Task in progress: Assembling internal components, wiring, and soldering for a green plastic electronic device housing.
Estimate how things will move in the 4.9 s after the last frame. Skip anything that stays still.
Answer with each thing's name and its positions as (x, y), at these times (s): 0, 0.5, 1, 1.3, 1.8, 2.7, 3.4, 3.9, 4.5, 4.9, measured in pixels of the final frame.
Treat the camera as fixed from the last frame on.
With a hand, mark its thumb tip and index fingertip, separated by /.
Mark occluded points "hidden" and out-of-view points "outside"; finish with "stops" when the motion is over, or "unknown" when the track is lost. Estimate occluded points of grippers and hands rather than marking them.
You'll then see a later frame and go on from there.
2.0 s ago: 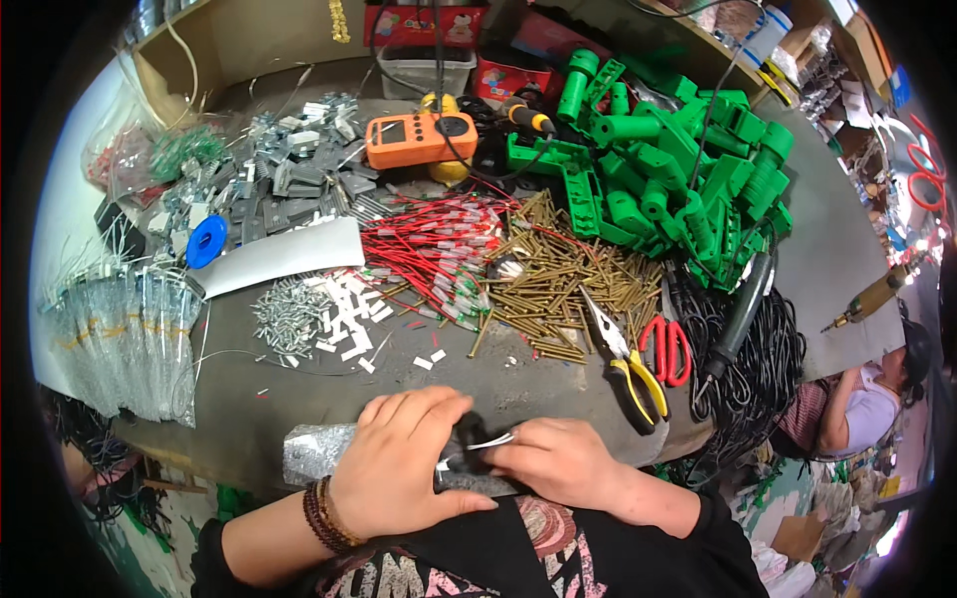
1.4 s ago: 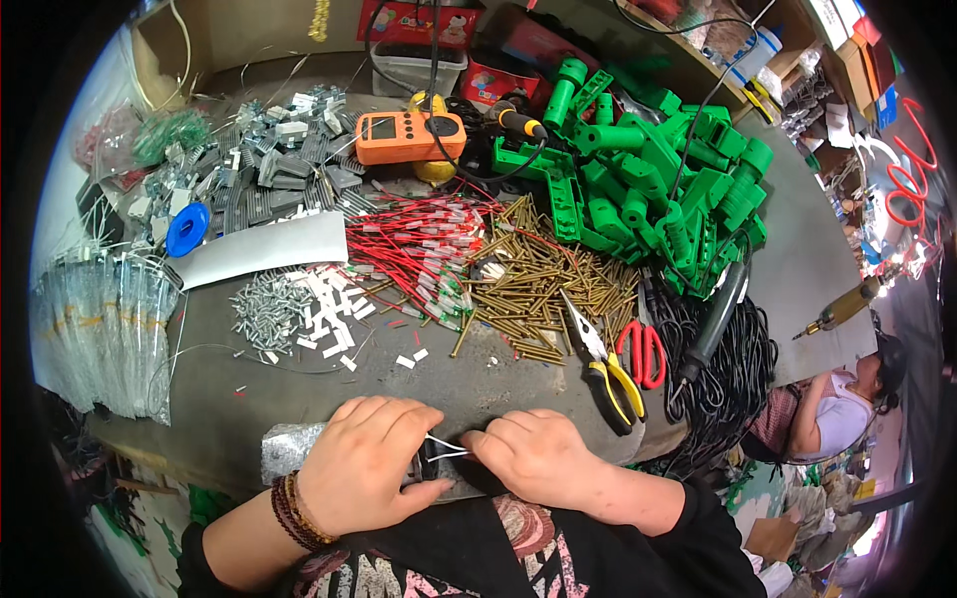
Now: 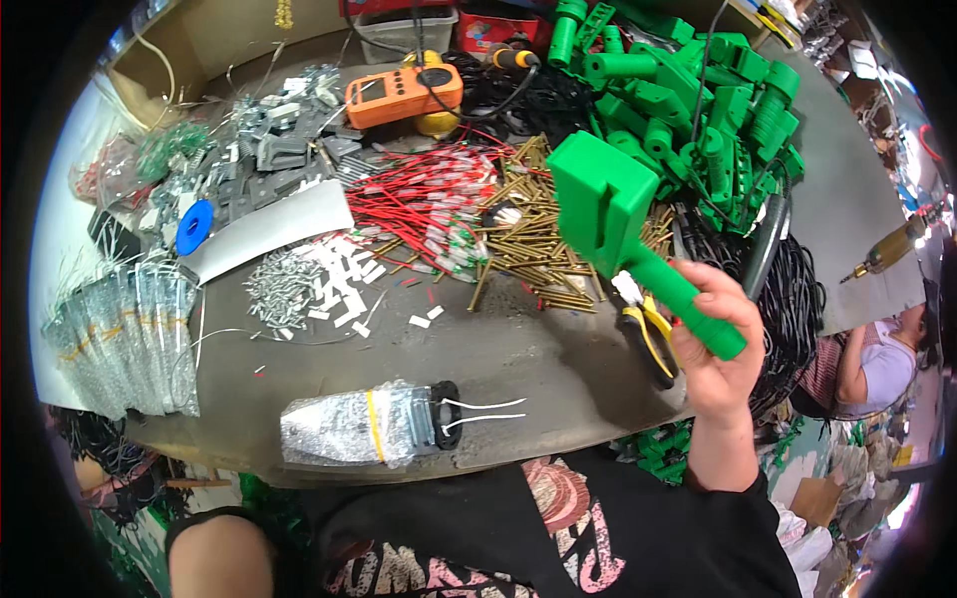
bubble-wrapped heating element with white leads: (363, 426) (363, 426) (363, 426) (363, 426) (363, 426) (363, 426) (363, 426) (302, 473) (304, 472) (316, 468)
black plastic spacer: (446, 414) (446, 414) (446, 414) (446, 414) (446, 414) (446, 414) (446, 414) (425, 446) hidden hidden
green plastic housing half: (621, 232) (329, 439) (310, 418) (301, 409) (329, 428) (340, 477) (431, 421) (432, 419) (427, 423) (453, 414)
long brass screw: hidden hidden hidden (487, 302) (412, 439) (405, 488) hidden hidden hidden (483, 454)
dark electric screwdriver: (763, 251) (763, 251) (763, 251) (763, 251) (763, 251) (763, 251) (763, 251) (763, 251) (763, 251) (788, 234)
right hand: (668, 333)/(689, 303) (504, 380)/(498, 330) (501, 304)/(505, 293) (507, 301)/(505, 291) (427, 461)/(431, 427) (404, 506)/(399, 486) (553, 422)/(495, 397) (511, 443)/(474, 414) (595, 341)/(584, 296) (760, 221)/(786, 195)

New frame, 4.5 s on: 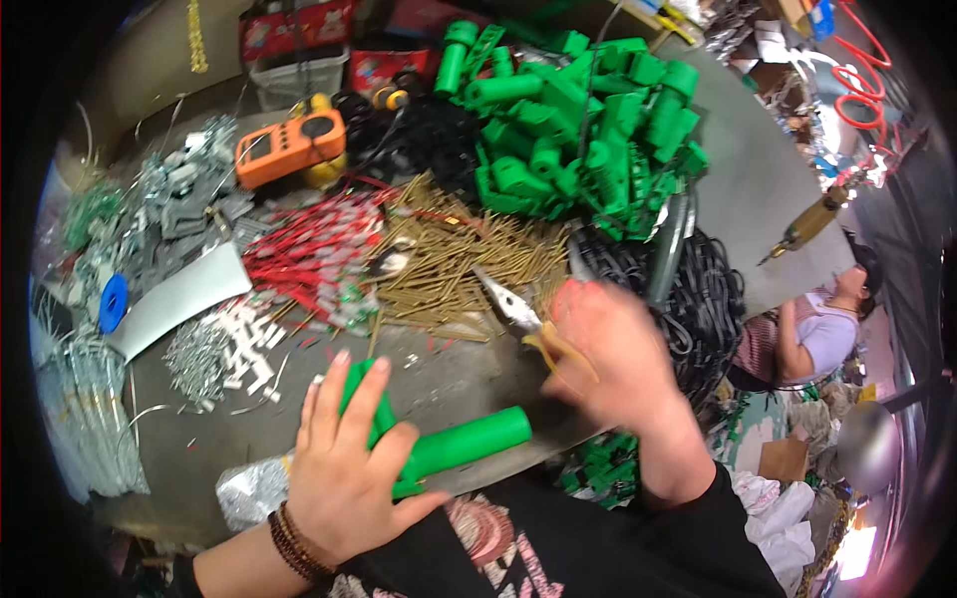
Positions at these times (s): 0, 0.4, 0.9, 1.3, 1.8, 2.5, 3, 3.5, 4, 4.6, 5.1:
bubble-wrapped heating element with white leads: (277, 487) (290, 485) (290, 482) (287, 484) (285, 486) (286, 484) (288, 481) (287, 482) (283, 485) (330, 476) (332, 478)
green plastic housing half: (401, 446) (425, 437) (430, 436) (429, 439) (431, 440) (430, 440) (431, 440) (432, 441) (426, 445) (407, 438) (403, 437)
long brass screw: hidden (454, 477) (456, 466) (450, 468) hidden hidden hidden hidden hidden (440, 432) (447, 437)
dark electric screwdriver: (668, 254) (731, 275) (618, 407) (598, 413) (599, 414) (599, 416) (600, 423) (603, 429) (625, 439) (592, 384) (592, 380)
left hand: (430, 499)/(405, 435) (436, 478)/(413, 435) (447, 475)/(430, 425) (447, 472)/(427, 427) (446, 471)/(425, 430) (441, 473)/(425, 431) (438, 471)/(423, 432) (438, 471)/(422, 430) (437, 481)/(419, 419) (371, 460)/(345, 355) (373, 462)/(343, 352)
right hand: (557, 375)/(547, 334) (709, 266)/(735, 242) (678, 393)/(662, 338) (659, 398)/(643, 346) unknown

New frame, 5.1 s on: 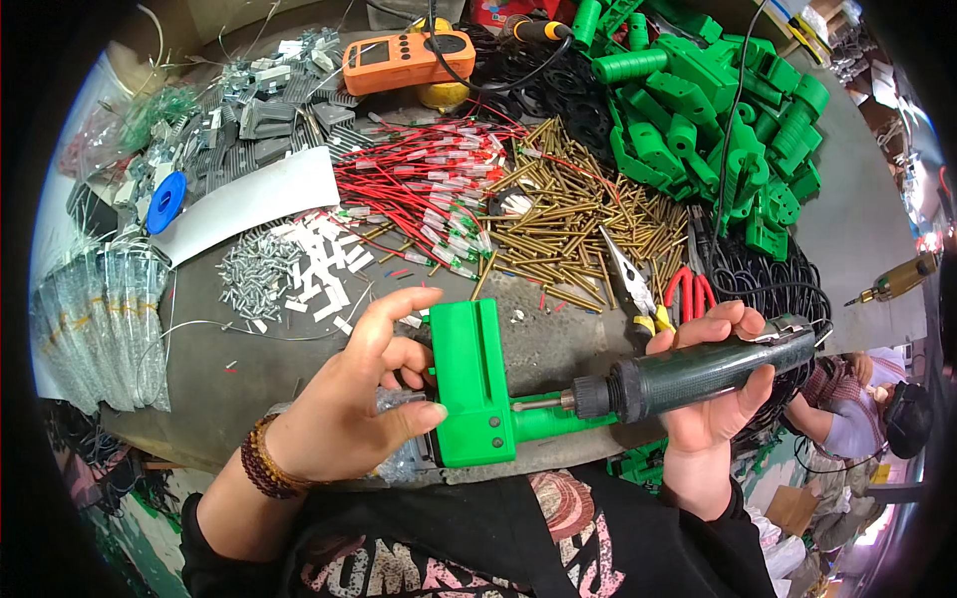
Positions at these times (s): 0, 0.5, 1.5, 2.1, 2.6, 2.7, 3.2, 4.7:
bubble-wrapped heating element with white leads: (384, 431) (393, 426) (408, 433) (385, 431) (385, 431) (385, 431) (385, 431) (313, 403)
green plastic housing half: (481, 399) (484, 400) (482, 402) (499, 427) (499, 427) (499, 427) (499, 427) (450, 407)
dark electric screwdriver: (697, 372) (699, 369) (699, 365) (802, 244) (725, 269) stops
sheet of round green stickers: (248, 200) (248, 200) (248, 200) (268, 212) (373, 313) (382, 320) (296, 176) (296, 176)
left hand: (438, 422)/(428, 293) (447, 473)/(437, 298) (449, 470)/(450, 305) (221, 221)/(218, 199) (322, 404)/(347, 396) (327, 406)/(354, 402) (396, 445)/(378, 365) (445, 428)/(415, 406)
right hand: (770, 383)/(761, 324) (771, 372)/(761, 315) (756, 376)/(754, 318) (782, 267)/(801, 224) (557, 328)/(539, 271) (570, 326)/(555, 277) (531, 325)/(519, 312) (501, 279)/(520, 272)

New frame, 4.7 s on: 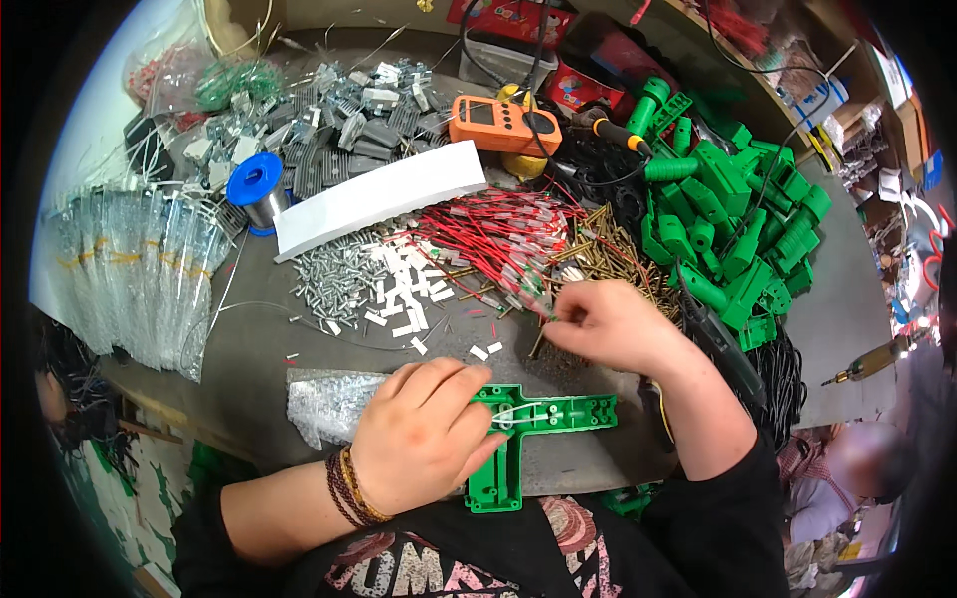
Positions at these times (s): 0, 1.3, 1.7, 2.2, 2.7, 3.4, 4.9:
bubble-wrapped heating element with white leads: (347, 410) (347, 406) (348, 404) (345, 406) (344, 400) (332, 396) (321, 393)
green plastic housing half: (511, 426) (491, 452) (492, 439) (486, 435) (500, 424) (480, 421) (466, 457)
green indicator light with wires: (538, 303) (551, 432) (533, 349) (536, 365) (517, 369) (508, 362) hidden
red indicator light with wires: hidden hidden hidden hidden (557, 239) (569, 344) (566, 365)
left hand: (492, 447)/(475, 423) (492, 379)/(474, 380) (492, 383)/(475, 384) (496, 389)/(479, 388) (498, 394)/(479, 395) (489, 381)/(473, 380) (501, 380)/(480, 373)
right hand: (552, 331)/(565, 328) (534, 423)/(531, 408) (516, 411)/(517, 379) (519, 425)/(511, 384) (565, 241)/(569, 230) (583, 345)/(574, 324) (520, 433)/(513, 381)

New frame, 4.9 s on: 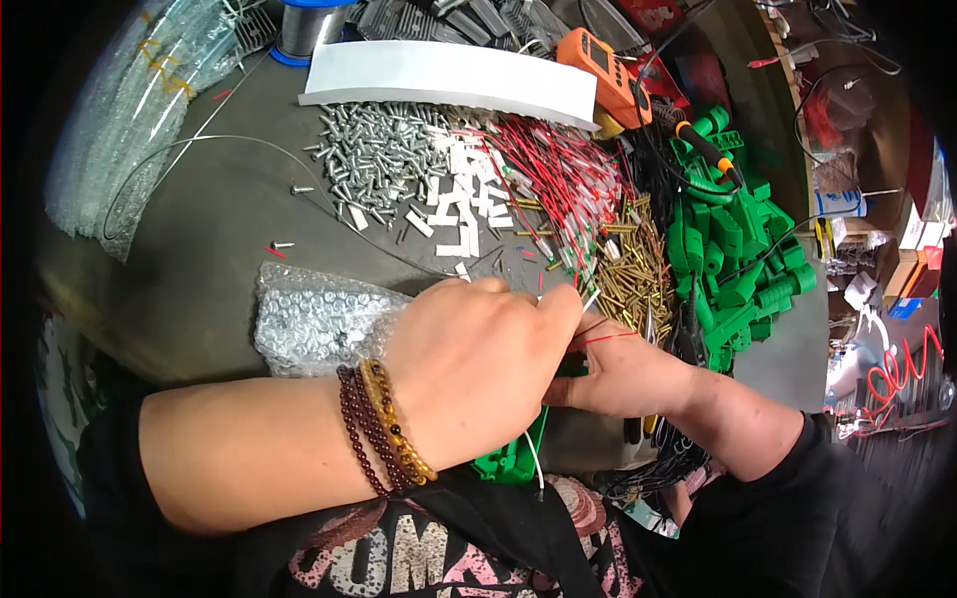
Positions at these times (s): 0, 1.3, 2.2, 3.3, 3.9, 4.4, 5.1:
bubble-wrapped heating element with white leads: (336, 321) (366, 351) stops
green plastic housing half: (523, 434) (566, 429) stops
green indicator light with wires: hidden (566, 324) (571, 323) (572, 332) (588, 356) (580, 393) (573, 403)
red indicator light with wires: (595, 339) (575, 375) (548, 351) (568, 344) (585, 362) (574, 397) (569, 406)
left hand: (552, 343)/(536, 331) (538, 370)/(533, 361) (534, 367)/(556, 345) (555, 362)/(572, 348) (558, 386)/(565, 386) (545, 405)/(553, 386) (554, 407)/(548, 393)
right hand: (532, 401)/(525, 340) (567, 383)/(582, 377) (530, 374)/(538, 368) (560, 378)/(559, 368) (593, 394)/(613, 373) (590, 405)/(606, 400) (581, 411)/(589, 407)

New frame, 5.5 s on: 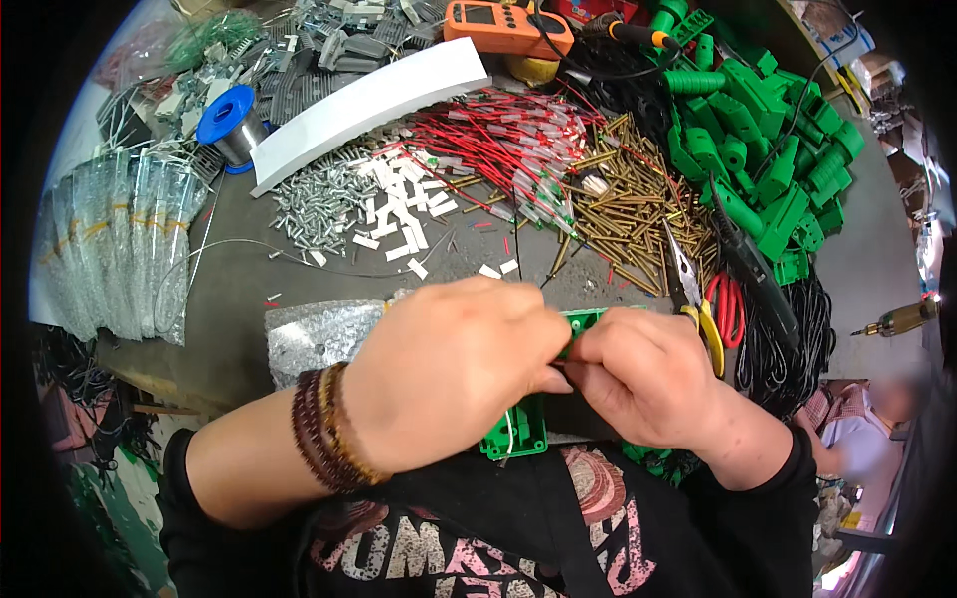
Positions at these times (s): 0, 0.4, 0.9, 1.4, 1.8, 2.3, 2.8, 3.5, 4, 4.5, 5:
green indicator light with wires: (556, 359) (545, 371) (522, 376) (520, 347) (521, 346) (510, 349) (528, 357) (490, 303) (501, 318) stops
red indicator light with wires: (562, 363) (552, 373) (530, 391) (529, 348) (530, 347) (522, 351) (534, 358) (494, 306) (512, 311) stops
small white insulating sleeve: hidden hidden (449, 209) (581, 337) (572, 341) (514, 352) (523, 360) (487, 300) (496, 315) stops
left hand: (545, 376)/(525, 356) (544, 381)/(523, 360) (512, 388)/(512, 371) (514, 357)/(496, 344) (516, 360)/(497, 345) (521, 379)/(485, 324) (512, 370)/(498, 355) (479, 319)/(455, 319) (466, 440)/(487, 425) (499, 419)/(506, 408) (499, 419)/(498, 410)
right hand: (570, 370)/(582, 354) (616, 322)/(624, 325) (467, 206)/(467, 191) (589, 355)/(589, 329) (583, 356)/(588, 336) (539, 363)/(537, 343) (551, 359)/(563, 352) (506, 319)/(513, 306) (575, 377)/(580, 364) (553, 407)/(550, 393) (550, 407)/(552, 390)

